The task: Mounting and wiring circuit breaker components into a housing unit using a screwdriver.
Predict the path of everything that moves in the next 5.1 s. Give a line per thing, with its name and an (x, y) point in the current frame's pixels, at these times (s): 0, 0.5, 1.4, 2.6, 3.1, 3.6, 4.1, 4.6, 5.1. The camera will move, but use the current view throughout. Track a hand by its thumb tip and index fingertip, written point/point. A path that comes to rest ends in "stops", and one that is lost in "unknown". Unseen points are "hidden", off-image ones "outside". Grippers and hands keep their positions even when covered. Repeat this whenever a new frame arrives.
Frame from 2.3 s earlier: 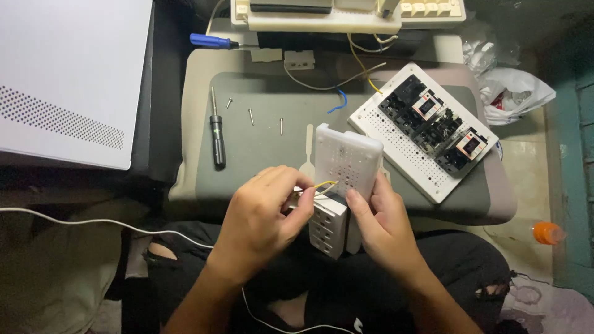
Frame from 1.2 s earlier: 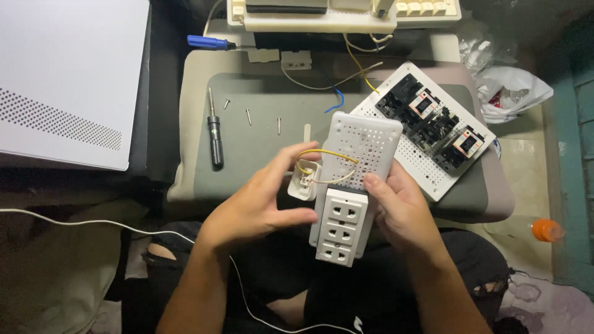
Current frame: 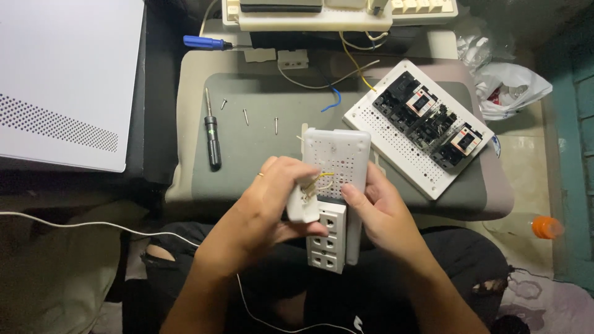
white perforated panel with socket strip: (334, 197) (329, 201) (333, 194) (330, 200) (331, 201) (331, 200) (337, 194) (343, 185) (342, 187)
white switch with green rocker: (303, 201) (303, 183) (328, 186) (332, 187) (334, 187) (335, 186) (342, 180) (349, 171) (348, 173)
left hand: (329, 233)/(317, 173) (323, 213)/(332, 157) (336, 207)/(330, 160) (328, 203)/(333, 170) (323, 202)/(335, 166) (324, 201)/(335, 167) (309, 193)/(323, 163) (251, 123)/(250, 121) (239, 114)/(241, 113)
right hand: (344, 187)/(337, 159) (339, 189)/(328, 168) (342, 198)/(340, 152) (333, 199)/(335, 153) (332, 203)/(337, 152) (334, 200)/(337, 152) (343, 197)/(348, 151) (345, 187)/(354, 146) (343, 188)/(350, 145)

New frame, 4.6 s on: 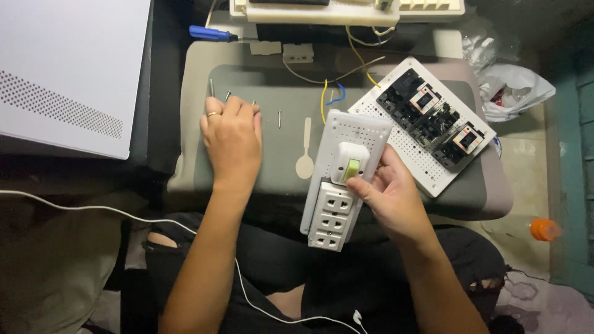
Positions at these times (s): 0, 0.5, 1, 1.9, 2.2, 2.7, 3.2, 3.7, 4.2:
white perforated panel with socket strip: (345, 179) (344, 182) (344, 184) (342, 184) (341, 183) (342, 182) (343, 182) (338, 191) (336, 191)
white switch with green rocker: (351, 165) (351, 168) (350, 168) (349, 169) (346, 169) (344, 168) (344, 171) (342, 175) (340, 175)
long silver screw: (254, 104) (251, 105) (261, 124) (320, 173) (322, 173) (325, 173) (328, 174) (328, 179) (324, 179)
left hand: (255, 115)/(254, 114) (243, 106)/(246, 105) (263, 125)/(279, 130) (324, 175)/(327, 178) (323, 174)/(329, 176) (329, 175)/(333, 179) (329, 175)/(329, 178) (335, 186)/(338, 153) (330, 190)/(333, 158)
right hand: (347, 181)/(357, 141) (344, 182)/(353, 140) (343, 186)/(352, 139) (343, 185)/(353, 140) (341, 186)/(352, 143) (339, 185)/(353, 141) (335, 188)/(352, 144) (336, 187)/(344, 144) (335, 190)/(342, 149)

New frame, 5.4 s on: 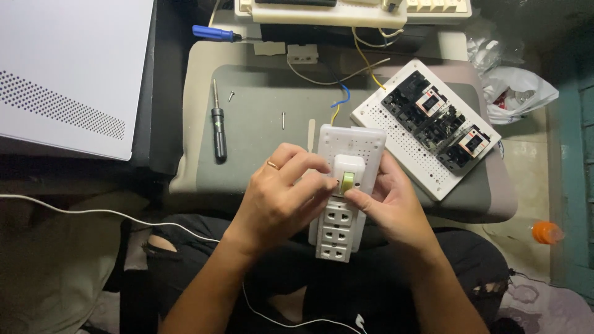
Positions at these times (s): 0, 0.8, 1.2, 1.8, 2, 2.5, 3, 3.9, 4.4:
white perforated panel with socket strip: (345, 191) (352, 187) (360, 188) (368, 185) (367, 186) (367, 186) (366, 187) (364, 189) (361, 190)
white switch with green rocker: (348, 176) (351, 171) (357, 167) (366, 164) (365, 165) (363, 166) (361, 169) stops
black-handled screwdriver: (218, 122) (218, 122) (207, 122) (307, 177) (307, 178) (309, 184) (306, 186) (315, 187) (315, 189)
long silver screw: (337, 182) (338, 175) (344, 170) (353, 166) (351, 167) (351, 170) (349, 172) (346, 175) (344, 175)
left hand: (328, 175)/(325, 187) (281, 141)/(274, 132) (207, 133)/(199, 110) (297, 172)/(300, 177) (297, 175)/(300, 177) (297, 178)/(300, 186) (300, 187)/(298, 186) (309, 196)/(320, 189) (313, 202)/(316, 185)
right hand: (344, 190)/(352, 147) (347, 187)/(360, 147) (352, 179)/(367, 146) (361, 176)/(378, 147) (360, 178)/(377, 149) (358, 179)/(378, 148) (358, 184)/(376, 155) (355, 186)/(373, 157) (353, 187)/(370, 156)

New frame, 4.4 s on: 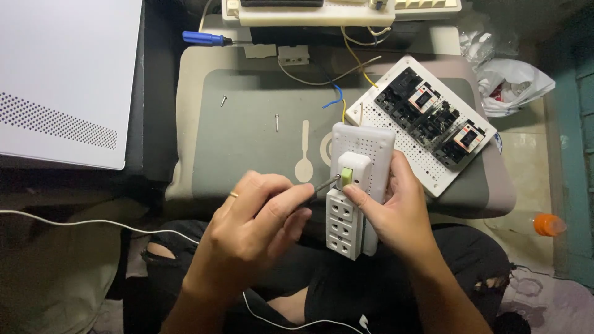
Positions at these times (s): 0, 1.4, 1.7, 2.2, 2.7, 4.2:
white perforated panel with socket strip: (356, 190) (354, 192) (350, 194) (348, 194) (338, 196) (331, 200)
white switch with green rocker: (352, 172) (349, 174) (344, 176) (343, 176) (338, 178) (331, 177)
black-handled screwdriver: (301, 196) (299, 199) (294, 198) (289, 194) (273, 122) hidden
long silver screw: (339, 176) (337, 178) (332, 180) (331, 180) (327, 183) hidden
left hand: (304, 206)/(306, 189) (312, 222)/(306, 191) (296, 200)/(304, 192) (294, 201)/(289, 177) (284, 128)/(270, 120) (343, 197)/(338, 198)
right hand: (347, 188)/(364, 156) (344, 190)/(359, 156) (341, 190)/(353, 153) (340, 190)/(351, 154) (331, 196)/(340, 155) (322, 202)/(339, 141)

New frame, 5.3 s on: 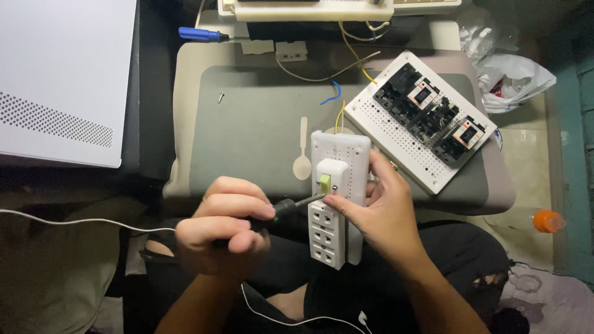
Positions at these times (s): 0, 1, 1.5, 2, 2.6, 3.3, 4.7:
white perforated panel with socket strip: (338, 197) (334, 200) (346, 193) (347, 192) (346, 192) (347, 192) (361, 187)
white switch with green rocker: (329, 178) (326, 182) (338, 174) (338, 174) (337, 173) (339, 174) (351, 173)
black-handled screwdriver: (277, 211) (287, 214) (308, 201) (308, 197) (310, 200) (312, 198) (307, 203)
long silver screw: (334, 188) (330, 191) (343, 184) (344, 183) (343, 183) (343, 183) (353, 185)
left hand: (241, 244)/(237, 228) (268, 248)/(257, 232) (302, 218)/(300, 201) (299, 212)/(295, 191) (306, 216)/(308, 193) (303, 219)/(314, 192) (291, 219)/(312, 212)
right hand: (324, 200)/(344, 153) (321, 203)/(341, 156) (331, 193)/(355, 146) (332, 192)/(356, 147) (334, 193)/(358, 147) (332, 191)/(355, 146) (344, 192)/(381, 159)

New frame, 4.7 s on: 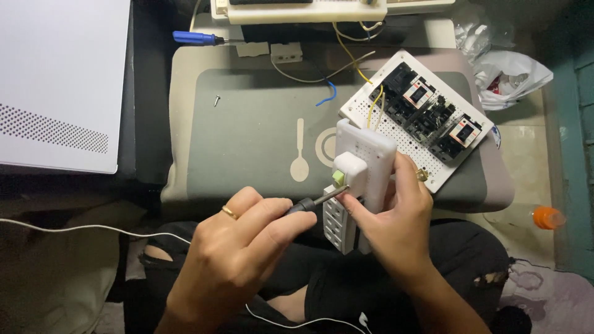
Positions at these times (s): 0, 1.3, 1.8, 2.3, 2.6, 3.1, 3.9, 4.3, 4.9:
white perforated panel with socket strip: (357, 187) (351, 186) (340, 188) (343, 195) (347, 193) (338, 207) (333, 218) (334, 220) (337, 215)
white switch with green rocker: (347, 173) (351, 163) (344, 165) (342, 165) (346, 167) (330, 185) (322, 193) stops
black-handled screwdriver: (299, 208) (233, 140) (195, 120) (217, 119) stops
long silver screw: hidden (339, 166) (336, 168) (334, 168) (338, 171) (321, 190) (314, 198) (314, 200) hidden
long silver screw: (348, 186) (360, 169) hidden hidden hidden hidden hidden hidden hidden
small white fuse holder with blue and white wires: (286, 53) (286, 53) (286, 53) (290, 56) (294, 83) (234, 153) (239, 196) (242, 195) (251, 202)
left hand: (286, 223)/(307, 215) (233, 149)/(239, 132) (210, 142)/(210, 124) (289, 78)/(284, 71) (291, 91)/(281, 81) (263, 141)/(243, 124) (286, 177)/(267, 188) (292, 174)/(274, 186) (294, 197)/(279, 195)
right hand: (341, 193)/(377, 159) (348, 178)/(366, 134) (349, 165)/(340, 140) (350, 159)/(334, 147) (352, 163)/(337, 142) (328, 188)/(329, 158) (317, 195)/(320, 166) (317, 198)/(319, 166) (321, 203)/(334, 145)

